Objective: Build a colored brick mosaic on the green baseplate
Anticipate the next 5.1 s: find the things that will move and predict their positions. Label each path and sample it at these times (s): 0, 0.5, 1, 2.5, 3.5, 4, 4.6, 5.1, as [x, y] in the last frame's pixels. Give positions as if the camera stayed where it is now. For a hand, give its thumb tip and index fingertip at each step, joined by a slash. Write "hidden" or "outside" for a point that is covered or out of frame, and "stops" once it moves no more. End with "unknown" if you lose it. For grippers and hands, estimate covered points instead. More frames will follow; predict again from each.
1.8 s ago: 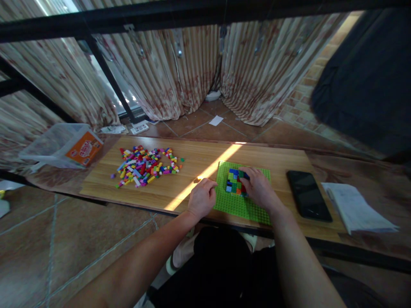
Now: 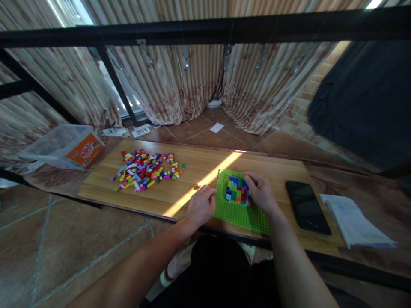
left hand: [212, 197]/[218, 195] [212, 196]/[218, 195] [212, 197]/[219, 195] [212, 197]/[219, 195] [202, 196]/[208, 192] [200, 186]/[203, 188] [201, 187]/[205, 190] [233, 181]/[235, 183]
right hand: [245, 177]/[241, 175] [239, 180]/[236, 179] [239, 179]/[235, 179] [242, 185]/[237, 178] stops

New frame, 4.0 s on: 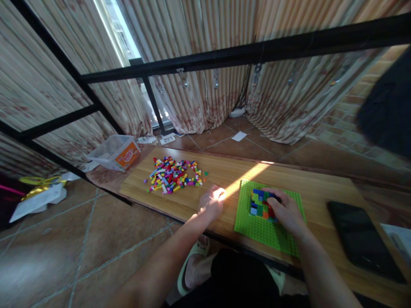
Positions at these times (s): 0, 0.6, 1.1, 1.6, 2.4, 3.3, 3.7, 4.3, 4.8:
dark blue brick: [275, 198] [274, 198] [272, 196] [274, 197] [270, 196] [264, 196] [268, 195] [270, 195] [273, 198]
left hand: [223, 195]/[226, 197] [224, 196]/[228, 200] [260, 193]/[262, 196] [262, 192]/[264, 196] [256, 193]/[260, 193] [254, 194]/[259, 193] [256, 195]/[259, 193] [256, 195]/[259, 193] [220, 191]/[224, 187]

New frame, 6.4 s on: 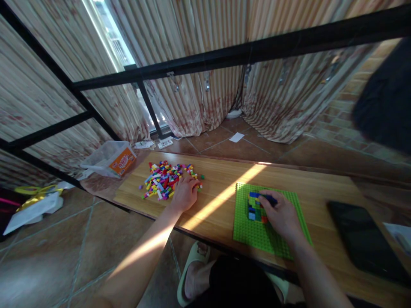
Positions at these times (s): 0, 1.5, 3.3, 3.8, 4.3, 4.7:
left hand: [195, 188]/[201, 185] [261, 195]/[265, 188] [263, 201]/[266, 194] stops
right hand: [261, 196]/[259, 194] [281, 200]/[277, 197] unknown

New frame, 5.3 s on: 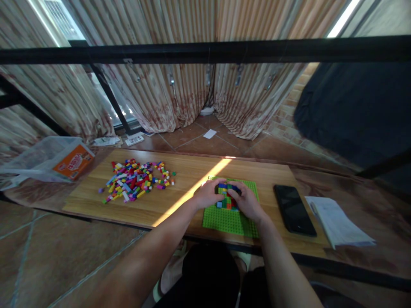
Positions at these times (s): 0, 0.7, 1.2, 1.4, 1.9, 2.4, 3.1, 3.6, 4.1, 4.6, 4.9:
small dark green brick: [229, 186] [243, 178] [245, 177] [245, 177] [243, 180] [247, 183] [245, 192] [242, 195] [238, 195] stops
left hand: [224, 198]/[227, 181] [223, 196]/[231, 188] [226, 197]/[230, 192] [225, 197]/[230, 192] [225, 196]/[230, 193] [224, 196]/[230, 184] [223, 198]/[223, 182] stops
right hand: [228, 190]/[226, 185] [245, 180]/[242, 176] [249, 178]/[245, 175] [248, 178]/[245, 176] [246, 182]/[243, 177] [246, 186]/[245, 179] [241, 197]/[244, 187] [241, 200]/[242, 190] [239, 200]/[235, 192] [242, 186]/[242, 183] [238, 188]/[240, 186]

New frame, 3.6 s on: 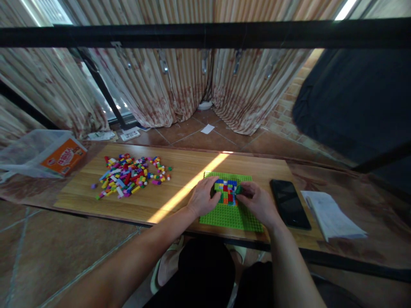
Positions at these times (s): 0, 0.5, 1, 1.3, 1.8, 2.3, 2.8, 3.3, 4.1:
left hand: [219, 193]/[221, 179] [219, 193]/[220, 179] [220, 193]/[220, 180] [220, 194]/[221, 180] [219, 194]/[221, 179] [215, 191]/[217, 176] [157, 188]/[160, 180] [154, 186]/[159, 184] [111, 193]/[116, 194]
right hand: [237, 195]/[238, 186] [235, 195]/[231, 187] [238, 181]/[238, 179] [235, 183]/[237, 181] [233, 184]/[233, 181] [242, 177]/[235, 182] [234, 180]/[231, 183] [232, 182]/[232, 184] [232, 184]/[232, 186]

